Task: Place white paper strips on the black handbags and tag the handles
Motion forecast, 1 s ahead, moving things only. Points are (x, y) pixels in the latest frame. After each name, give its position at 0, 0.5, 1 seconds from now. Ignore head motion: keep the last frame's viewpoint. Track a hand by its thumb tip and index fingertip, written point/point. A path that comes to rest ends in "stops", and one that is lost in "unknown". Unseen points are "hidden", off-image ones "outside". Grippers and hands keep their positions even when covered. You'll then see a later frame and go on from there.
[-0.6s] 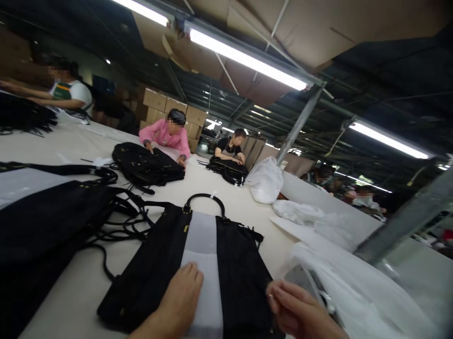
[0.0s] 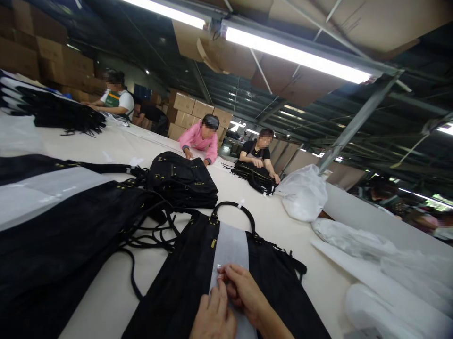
right hand: (224, 265)/(219, 271) (219, 265)/(217, 271) (218, 272)/(223, 258)

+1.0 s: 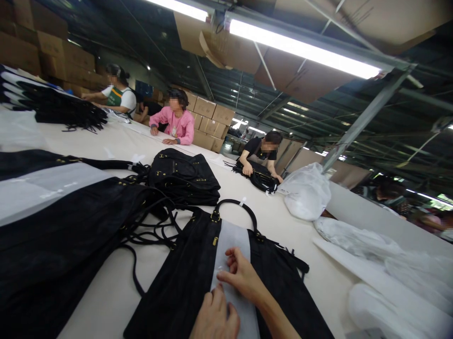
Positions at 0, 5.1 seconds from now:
right hand: (220, 270)/(225, 256) outside

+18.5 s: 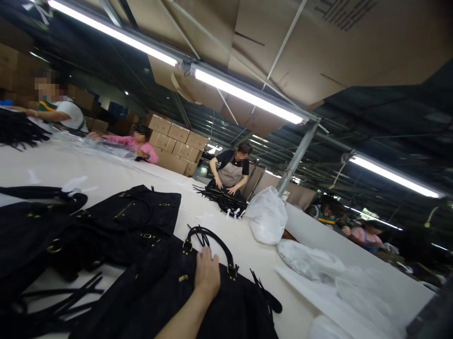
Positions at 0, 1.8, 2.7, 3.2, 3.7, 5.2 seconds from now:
black handbag: (188, 301) (185, 291) (204, 278) (207, 276) (216, 284) (195, 274)
left hand: (226, 261)/(223, 254) (218, 263)/(219, 266) (222, 235)/(219, 227) unknown

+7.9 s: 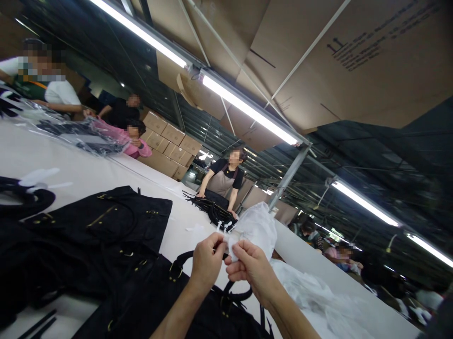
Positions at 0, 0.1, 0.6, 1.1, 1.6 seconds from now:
left hand: (223, 243)/(226, 249) (222, 243)/(226, 248) (222, 245)/(224, 247) (219, 247)/(224, 248) (218, 252)/(227, 255)
right hand: (231, 244)/(231, 252) (229, 244)/(230, 253) (226, 247)/(229, 251) (230, 236)/(227, 242) (240, 225)/(244, 231)

